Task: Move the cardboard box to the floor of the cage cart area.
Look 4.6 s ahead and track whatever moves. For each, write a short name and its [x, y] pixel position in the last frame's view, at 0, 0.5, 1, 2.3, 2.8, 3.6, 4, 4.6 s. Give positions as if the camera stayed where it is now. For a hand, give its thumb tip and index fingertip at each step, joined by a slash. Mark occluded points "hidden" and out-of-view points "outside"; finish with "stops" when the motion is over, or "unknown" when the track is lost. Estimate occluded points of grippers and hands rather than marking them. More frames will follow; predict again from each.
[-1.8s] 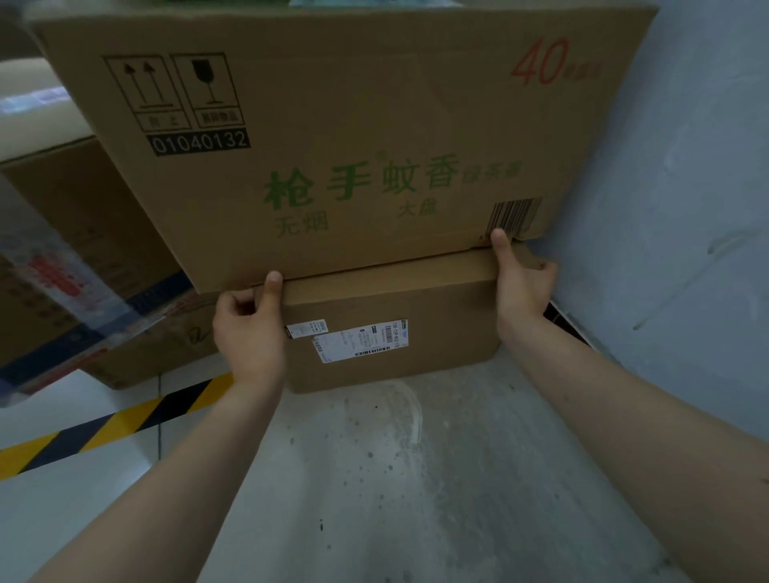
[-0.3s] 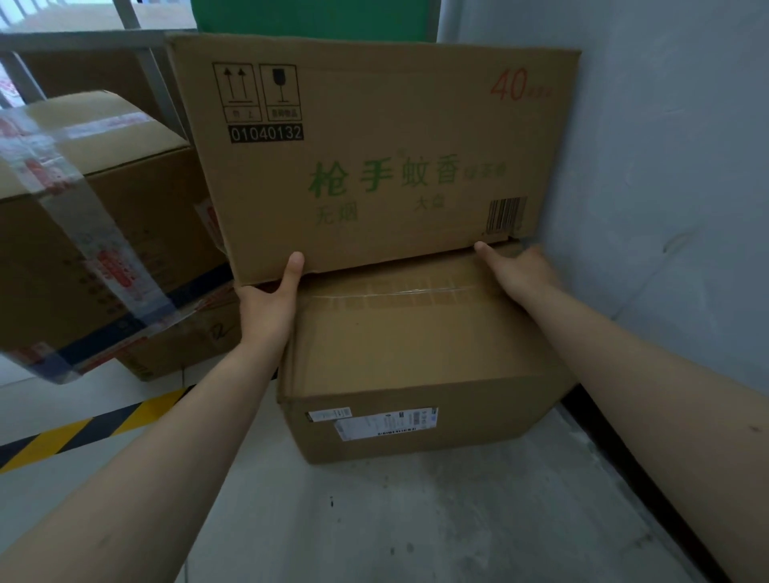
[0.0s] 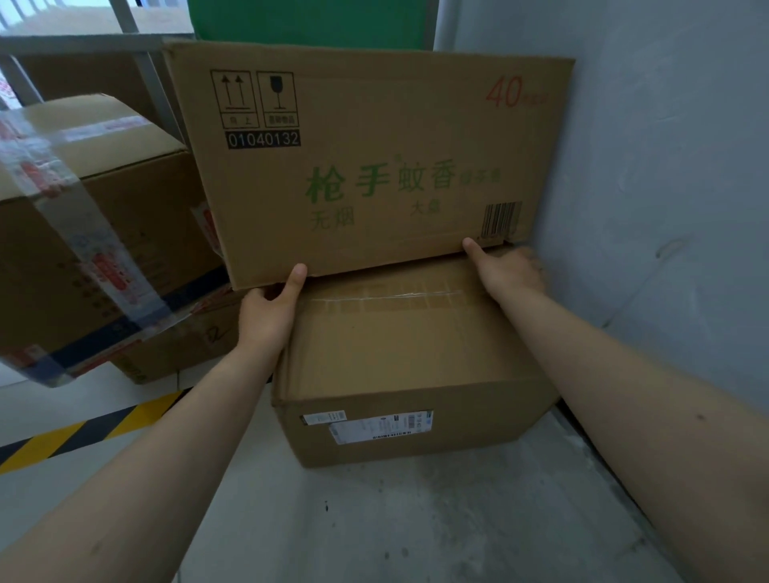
plain brown cardboard box with clear tape: [408, 364] [428, 409] [440, 428] [443, 434] [443, 434] [340, 456] [334, 445] [264, 471]
cardboard box with green lettering and red 40: [379, 162] [374, 190] [379, 207] [359, 240] stops
left hand: [301, 261]/[287, 278] [292, 279]/[284, 325] [298, 294]/[294, 315] [281, 274]/[232, 275] [277, 302]/[228, 305] [152, 339]/[193, 365] [177, 344]/[199, 381] [14, 345]/[71, 388]
right hand: [468, 238]/[525, 256] [492, 257]/[517, 294] [455, 265]/[486, 280] [429, 247]/[444, 217] [446, 280]/[476, 230] [432, 322]/[442, 332] [411, 320]/[422, 344] [386, 281]/[396, 318]

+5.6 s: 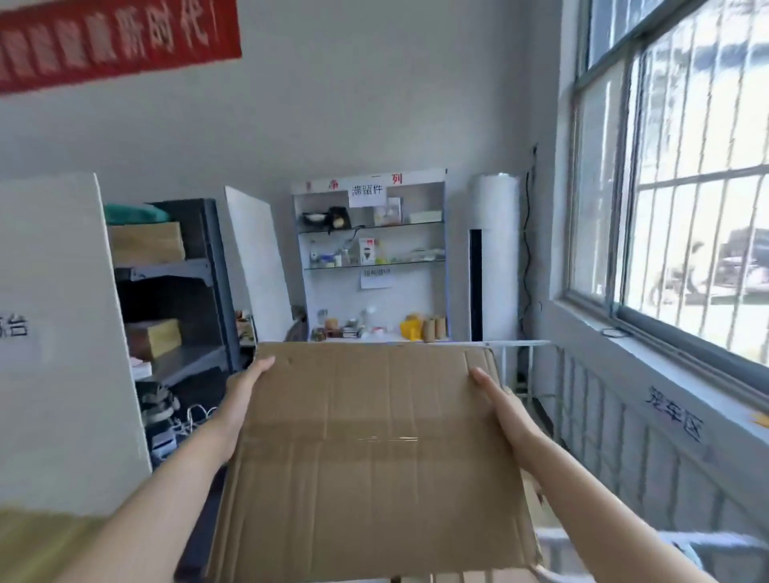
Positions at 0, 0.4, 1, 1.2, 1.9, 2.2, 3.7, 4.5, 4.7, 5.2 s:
plain brown cardboard box with clear tape: [375, 457] [344, 360] [405, 325] [433, 314] [510, 346] [526, 369] [575, 543] [578, 532] stops
left hand: [277, 356]/[292, 371] [277, 311]/[287, 324] [371, 283]/[376, 292] [403, 282]/[405, 288] [502, 314]/[505, 313] [523, 342]/[524, 340] [548, 510]/[565, 499] [590, 391]/[603, 396] [570, 327]/[581, 331] [495, 266]/[495, 266]
right hand: [469, 369]/[469, 386] [405, 304]/[410, 324] [467, 296]/[477, 310] [490, 294]/[495, 304] [539, 342]/[558, 355] [553, 361]/[572, 377] [581, 561]/outside [590, 411]/[606, 415] [571, 339]/[581, 340] [469, 274]/[473, 271]

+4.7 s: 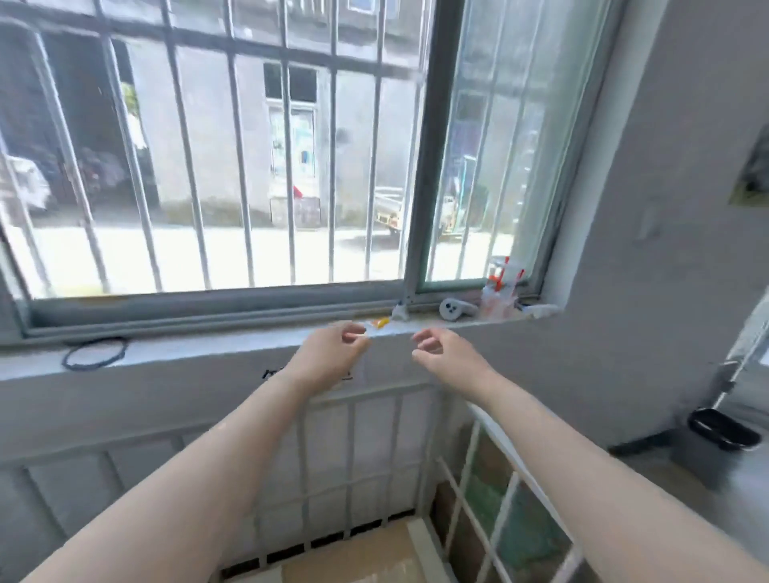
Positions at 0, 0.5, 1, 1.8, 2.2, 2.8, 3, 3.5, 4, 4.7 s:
left hand: [370, 337]/[371, 333] outside outside outside outside outside outside [728, 280]/[706, 281] [625, 397]/[610, 400] [630, 526]/[619, 538]
right hand: [412, 351]/[411, 341] outside outside outside outside outside outside [754, 288]/[743, 284] [645, 374]/[633, 373] [572, 435]/[566, 437]

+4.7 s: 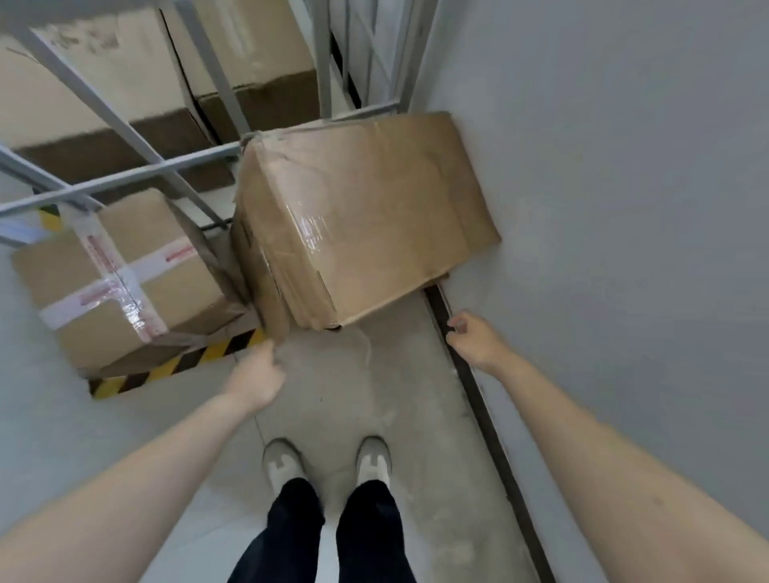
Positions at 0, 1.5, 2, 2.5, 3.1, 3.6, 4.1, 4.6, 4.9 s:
cardboard box with green lettering and red 40: [258, 288] hidden hidden [367, 404] [359, 350] [352, 362] [245, 453] hidden hidden

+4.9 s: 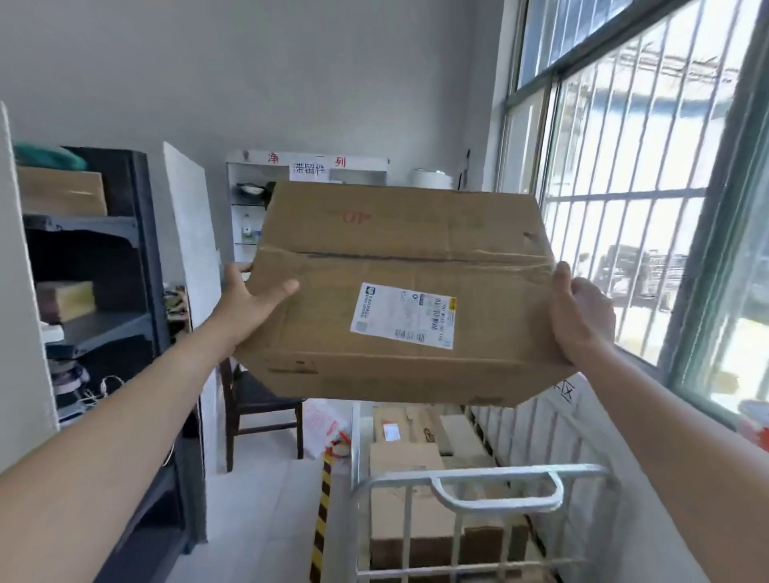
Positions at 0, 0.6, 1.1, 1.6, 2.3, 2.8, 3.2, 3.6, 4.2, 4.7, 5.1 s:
cardboard box with green lettering and red 40: [402, 295] [333, 274] [342, 232] [390, 237] [451, 300] [451, 366] [463, 388] [455, 408] [450, 434] stops
left hand: [295, 277]/[254, 269] [271, 268]/[246, 255] [291, 230]/[281, 221] [347, 219]/[347, 218] [426, 276]/[425, 274] [437, 339]/[439, 337] [452, 359]/[453, 355] [444, 376]/[444, 375] [436, 411]/[445, 403] stops
right hand: [568, 266]/[558, 305] [430, 264]/[438, 272] [389, 233]/[405, 247] [424, 238]/[437, 242] [465, 300]/[472, 306] [465, 368]/[470, 370] [473, 395]/[480, 397] [459, 417]/[468, 425] [449, 439]/[465, 448] stops

